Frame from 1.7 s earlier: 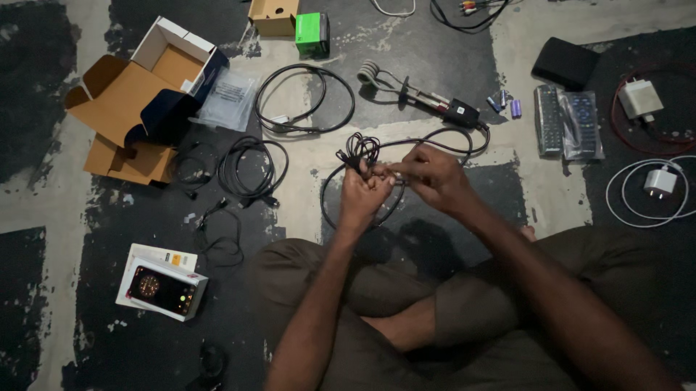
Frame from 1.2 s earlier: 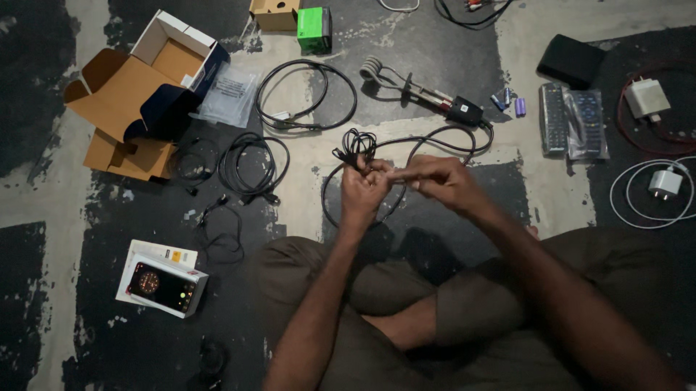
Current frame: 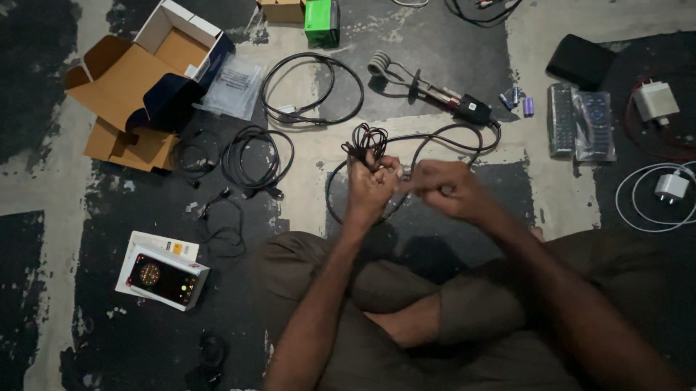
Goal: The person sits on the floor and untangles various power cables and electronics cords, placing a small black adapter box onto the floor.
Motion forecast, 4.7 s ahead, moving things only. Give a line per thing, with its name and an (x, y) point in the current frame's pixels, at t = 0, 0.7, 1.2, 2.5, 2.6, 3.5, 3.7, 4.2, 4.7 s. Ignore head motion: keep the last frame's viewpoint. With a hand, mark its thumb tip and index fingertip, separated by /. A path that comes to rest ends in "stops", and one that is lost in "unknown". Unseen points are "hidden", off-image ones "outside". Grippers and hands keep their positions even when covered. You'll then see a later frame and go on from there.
right hand: (426, 195)/(405, 187) (432, 175)/(412, 162) (434, 180)/(404, 160) (430, 194)/(410, 188) (430, 183)/(410, 171) (423, 194)/(406, 186) (418, 174)/(409, 164) (424, 184)/(406, 177) (423, 201)/(408, 194)

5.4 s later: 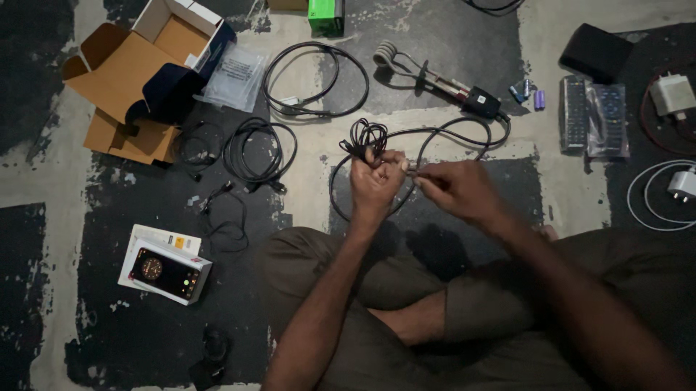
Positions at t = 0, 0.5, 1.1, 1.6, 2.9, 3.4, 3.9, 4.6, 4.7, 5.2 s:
black power adapter with coiled cord: (367, 141) (388, 142) (387, 140) (386, 142) (384, 148) (418, 151) (385, 146) (395, 152) (391, 149) (404, 155)
left hand: (402, 164)/(383, 159) (413, 174)/(396, 164) (415, 171)/(401, 166) (416, 171)/(403, 165) (414, 175)/(407, 168) (435, 177)/(419, 165) (421, 175)/(411, 164) (425, 186)/(412, 170) (416, 183)/(401, 167) (417, 186)/(413, 170)
right hand: (421, 184)/(417, 175) (425, 158)/(427, 149) (427, 151)/(431, 145) (430, 157)/(436, 150) (432, 180)/(434, 168) (492, 141)/(497, 135) (445, 154)/(441, 153) (440, 170)/(436, 170) (437, 175)/(429, 168) (427, 175)/(426, 175)

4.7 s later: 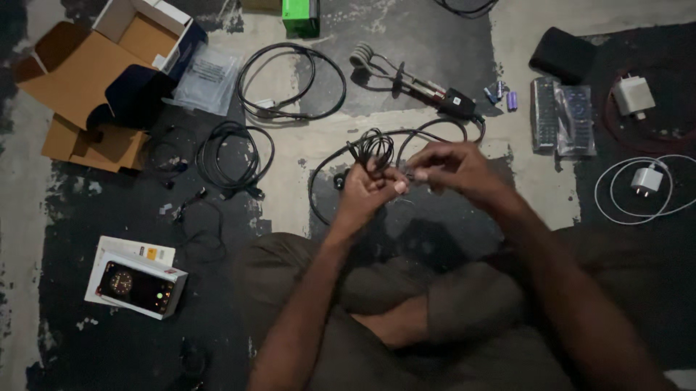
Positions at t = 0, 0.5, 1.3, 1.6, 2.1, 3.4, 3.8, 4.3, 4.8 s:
black power adapter with coiled cord: (373, 151) (385, 157) (374, 171) (382, 171) (381, 175) (369, 182) stops
left hand: (399, 184)/(383, 168) (400, 188)/(395, 172) (360, 170)/(364, 182) (363, 170)/(364, 183) (368, 170)/(372, 180) (360, 179)/(356, 182) (364, 176)/(356, 170) (361, 185)/(358, 176) (369, 177)/(357, 171)
right hand: (419, 176)/(411, 169) (409, 177)/(408, 176) (403, 168)/(404, 167) (401, 161)/(396, 165) (386, 175)/(384, 181) (383, 178)/(388, 171) (378, 181)/(382, 173) stops

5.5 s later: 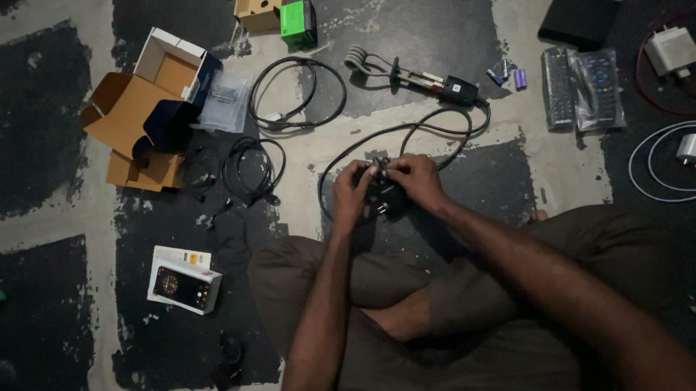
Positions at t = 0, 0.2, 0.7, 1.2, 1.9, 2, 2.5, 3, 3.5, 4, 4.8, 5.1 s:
black power adapter with coiled cord: (384, 188) (384, 187) (382, 188) (382, 187) (383, 191) (383, 189) (379, 191) (376, 192) (375, 190) stops
left hand: (373, 169)/(370, 171) (374, 170)/(371, 173) (365, 171)/(365, 177) (360, 167)/(364, 176) (363, 169)/(364, 170) (363, 168)/(361, 167) (362, 173)/(359, 177) (361, 174)/(361, 176) (359, 174)/(354, 183) stops
right hand: (390, 172)/(388, 170) (389, 173)/(387, 170) (390, 175)/(388, 171) (395, 173)/(393, 169) (390, 175)/(387, 171) (388, 175)/(386, 172) (384, 179)/(384, 178) (380, 182)/(382, 182) (372, 205)/(379, 183) (373, 208)/(376, 184) (381, 203)/(381, 185) (381, 200)/(380, 189)

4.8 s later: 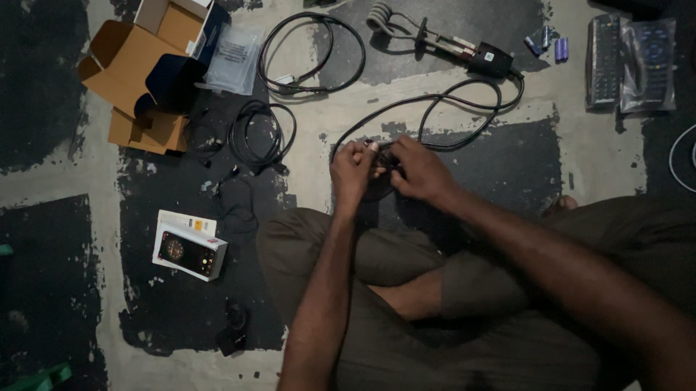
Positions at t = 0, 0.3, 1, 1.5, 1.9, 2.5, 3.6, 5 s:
black power adapter with coiled cord: (385, 164) (385, 164) (386, 169) (387, 171) (390, 178) (403, 174) (408, 166) (412, 162)
left hand: (374, 145)/(371, 155) (373, 146)/(369, 156) (390, 165)/(375, 156) (390, 161)/(377, 159) (386, 163)/(363, 139) (400, 168)/(402, 148) (402, 152)/(403, 140) (404, 146)/(408, 144)
right hand: (395, 177)/(397, 157) (396, 174)/(396, 162) (397, 174)/(399, 160) (393, 182)/(393, 157) (397, 175)/(395, 158) (407, 167)/(405, 155) (415, 148)/(413, 142) (416, 143)/(412, 127)

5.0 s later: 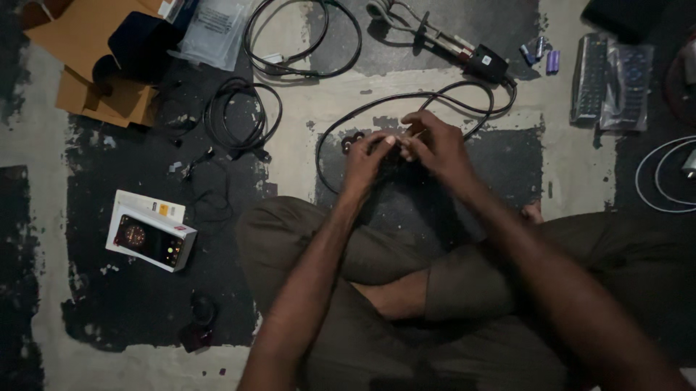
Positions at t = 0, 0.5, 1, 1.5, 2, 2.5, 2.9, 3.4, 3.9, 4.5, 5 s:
black power adapter with coiled cord: (400, 159) (392, 181) (381, 178) (368, 176) (376, 231) outside outside outside (174, 371) (195, 344) (134, 366)
left hand: (391, 142)/(394, 141) (402, 163)/(407, 156) (395, 158)/(396, 149) (391, 155)/(391, 141) (403, 199)/(407, 186) (419, 349)/(426, 336) (409, 351)/(411, 331) (295, 338)/(311, 331) (169, 355)/(183, 340) (206, 339)/(199, 339) (185, 286)/(186, 275)
right hand: (408, 138)/(405, 122) (418, 158)/(412, 152) (406, 161)/(407, 138) (402, 156)/(399, 147) (414, 208)/(414, 197) (460, 330)/(457, 309) (433, 352)/(428, 337) (336, 339)/(308, 322) (204, 361)/(210, 338) (240, 315)/(215, 293) (307, 184)/(309, 173)

